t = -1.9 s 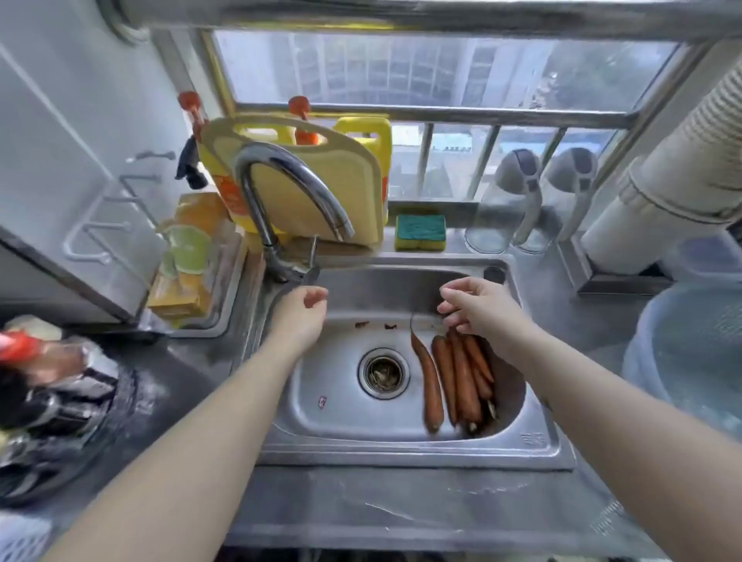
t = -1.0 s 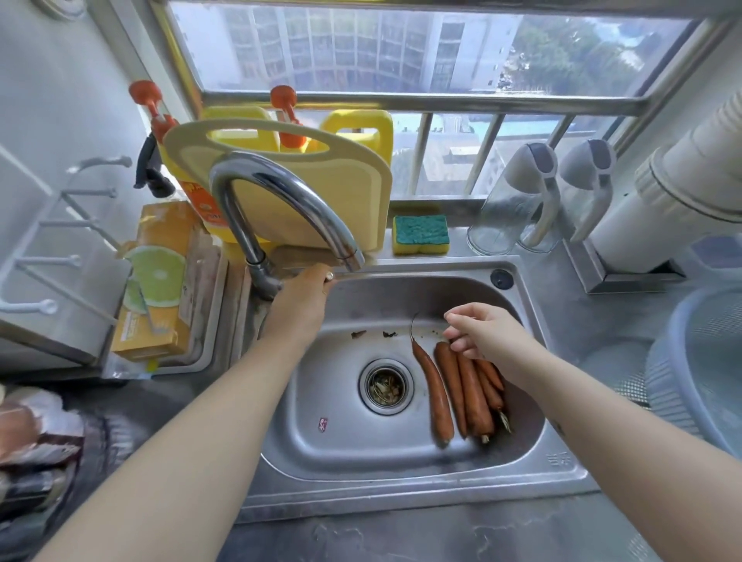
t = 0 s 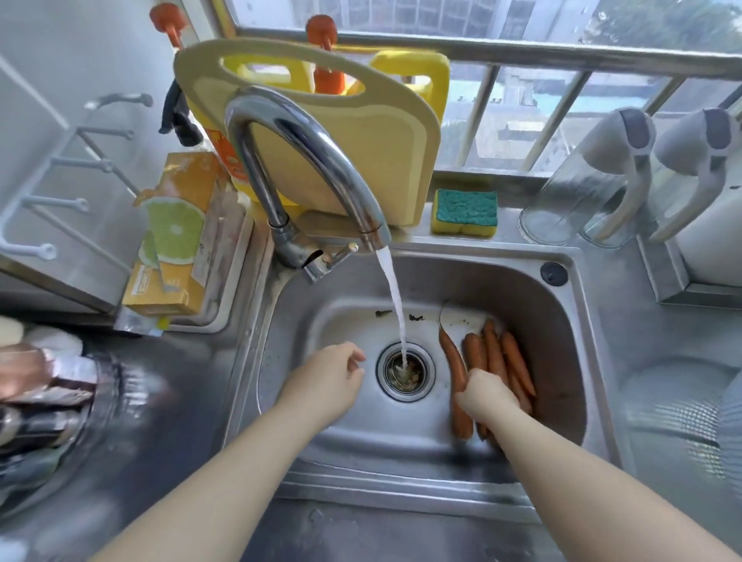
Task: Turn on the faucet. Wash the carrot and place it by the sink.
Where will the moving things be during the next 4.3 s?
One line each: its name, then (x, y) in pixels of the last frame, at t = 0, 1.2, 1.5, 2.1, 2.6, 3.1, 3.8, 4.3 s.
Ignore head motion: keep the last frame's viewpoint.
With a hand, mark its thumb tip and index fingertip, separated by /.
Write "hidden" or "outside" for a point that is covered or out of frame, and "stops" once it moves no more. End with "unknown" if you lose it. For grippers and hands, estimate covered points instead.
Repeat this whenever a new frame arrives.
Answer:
long curved carrot: (458, 382) (441, 372) (441, 367) (450, 368) (457, 372) (444, 368) (423, 354) (421, 343)
left hand: (359, 363)/(363, 354) (399, 319)/(415, 332) (396, 320)/(405, 317) (396, 334)/(412, 333) (401, 332)/(433, 352) (424, 333)/(416, 328) (412, 324)/(417, 329) (397, 333)/(402, 320)
right hand: (457, 391)/(462, 348) (455, 385)/(463, 409) (458, 374)/(457, 393) (475, 378)/(477, 365) (474, 382)/(479, 388) (452, 366)/(449, 393) (426, 347)/(423, 380) (443, 312)/(457, 317)

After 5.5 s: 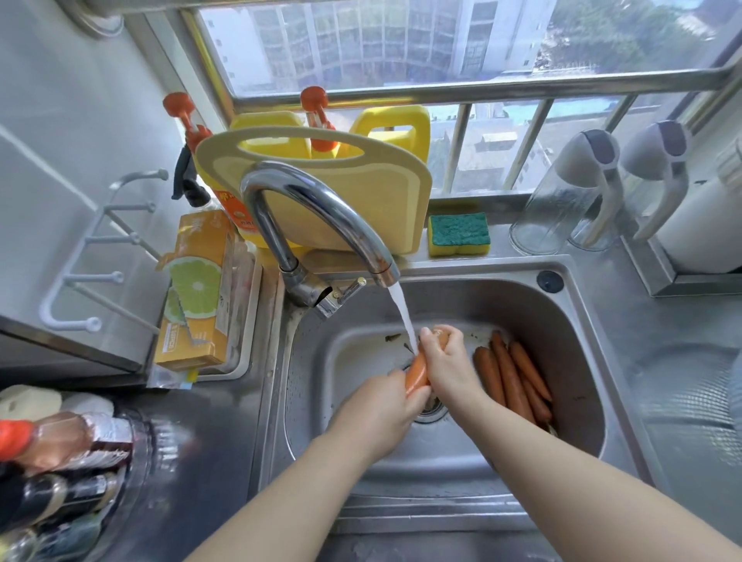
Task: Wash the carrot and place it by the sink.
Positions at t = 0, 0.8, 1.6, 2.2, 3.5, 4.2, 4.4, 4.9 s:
long curved carrot: (415, 375) (404, 367) (413, 365) (418, 368) (405, 368) (418, 371) (421, 372) (402, 390)
left hand: (429, 379)/(410, 398) (405, 346)/(405, 394) (396, 343)/(415, 375) (436, 365)/(443, 361) (429, 372)/(420, 380) (420, 345)/(434, 354) (439, 371)/(441, 342) (411, 342)/(435, 378)
right hand: (424, 326)/(428, 327) (405, 338)/(405, 313) (409, 358)/(423, 295) (422, 312)/(428, 298) (413, 330)/(422, 320) (426, 314)/(430, 318) (448, 312)/(435, 346) (404, 337)/(425, 309)

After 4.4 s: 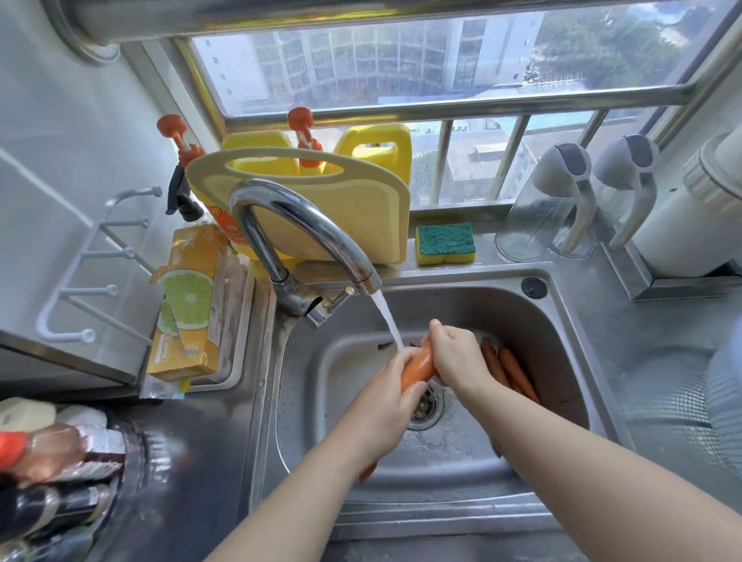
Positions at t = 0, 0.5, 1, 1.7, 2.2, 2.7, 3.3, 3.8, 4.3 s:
long curved carrot: (408, 378) (390, 395) (387, 403) (390, 376) (402, 375) (395, 374) (389, 368) (394, 366) (393, 363)
left hand: (425, 376)/(427, 347) (397, 349)/(421, 383) (389, 355)/(418, 385) (401, 381)/(391, 363) (419, 362)/(420, 364) (414, 367)/(410, 340) (408, 373)/(410, 349) (410, 371)/(406, 339) (414, 373)/(410, 355)
right hand: (434, 318)/(422, 352) (391, 344)/(412, 316) (387, 345)/(397, 327) (392, 347)/(409, 333) (404, 327)/(393, 337) (392, 349)/(392, 345) (386, 377)/(373, 347) (395, 350)/(378, 340) (399, 349)/(384, 341)

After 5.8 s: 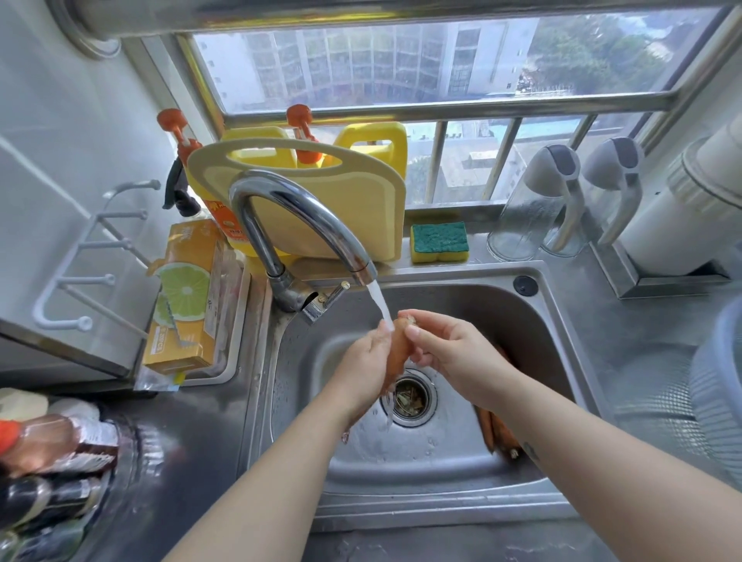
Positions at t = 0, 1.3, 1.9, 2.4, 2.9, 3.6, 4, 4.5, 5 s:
long curved carrot: (395, 355) (407, 350) (433, 343) (454, 372) (408, 351) (376, 349) (349, 350) (366, 346) (360, 328)
left hand: (387, 316)/(412, 351) (418, 355)/(392, 359) (383, 336)/(394, 334) (379, 319)/(395, 331) (425, 342)/(398, 327) (372, 325)/(345, 354) (351, 335)/(352, 337) (350, 319)/(358, 320) (347, 305)/(358, 305)
right hand: (405, 329)/(393, 315) (430, 315)/(434, 323) (457, 360)/(470, 347) (471, 366)/(481, 403) (434, 343)/(429, 380) (409, 298)/(400, 334) (380, 346)/(380, 343) (408, 330)/(392, 367) (383, 318)/(388, 328)

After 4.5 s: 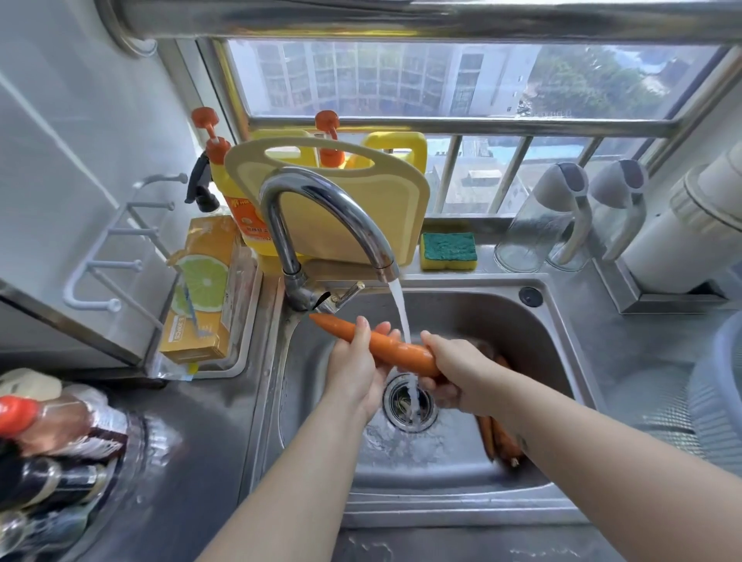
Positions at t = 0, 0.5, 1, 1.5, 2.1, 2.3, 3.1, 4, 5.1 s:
long curved carrot: (379, 345) (376, 326) (397, 332) (438, 347) (448, 343) (454, 358) (293, 416) (244, 437) (244, 437)
straight tapered carrot: (486, 435) (486, 435) (486, 435) (486, 435) (486, 435) (486, 435) (486, 435) (474, 400) (413, 379)
left hand: (365, 318)/(372, 319) (363, 304)/(374, 304) (391, 315)/(400, 313) (368, 313)/(391, 315) (384, 319)/(395, 325) (381, 354)/(376, 348) (309, 403)/(300, 372) (365, 397)/(368, 376) (421, 375)/(419, 385)
right hand: (420, 331)/(403, 367) (398, 318)/(401, 328) (432, 318)/(431, 355) (468, 328)/(469, 364) (471, 337)/(468, 346) (467, 354)/(476, 324) (387, 398)/(385, 389) (475, 393)/(469, 364) (397, 356)/(408, 343)

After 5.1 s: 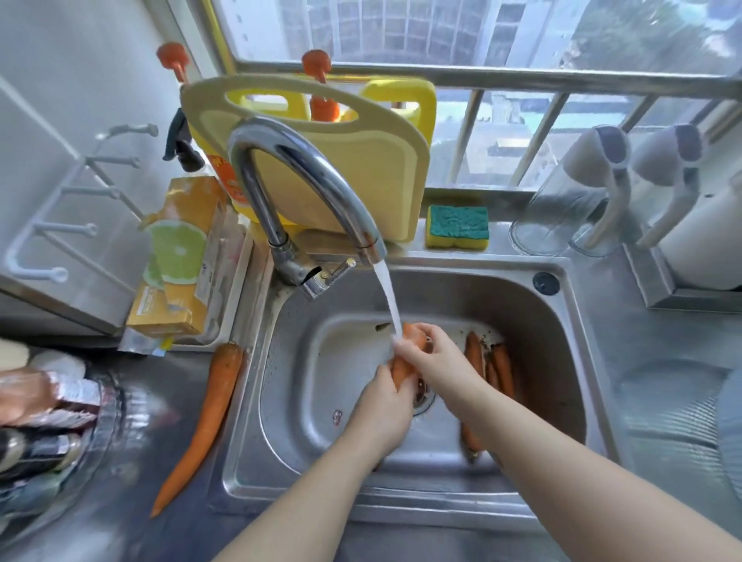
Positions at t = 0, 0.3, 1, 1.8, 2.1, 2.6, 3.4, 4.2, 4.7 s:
straight tapered carrot: (401, 370) (391, 369) (398, 358) (387, 353) (386, 353) (384, 379) (425, 342) (444, 331) (449, 380)
left hand: (412, 365)/(411, 374) (403, 350)/(409, 366) (397, 334)/(397, 374) (392, 359)/(395, 329) (390, 319)/(398, 360) (404, 344)/(415, 367) (415, 344)/(424, 342) (403, 312)/(407, 321) (393, 310)/(400, 320)
right hand: (388, 342)/(404, 328) (392, 333)/(390, 341) (402, 306)/(403, 320) (404, 287)/(403, 326) (376, 306)/(382, 302) (409, 297)/(402, 323) (438, 356)/(444, 333) (472, 358)/(483, 354) (452, 399)/(459, 422)

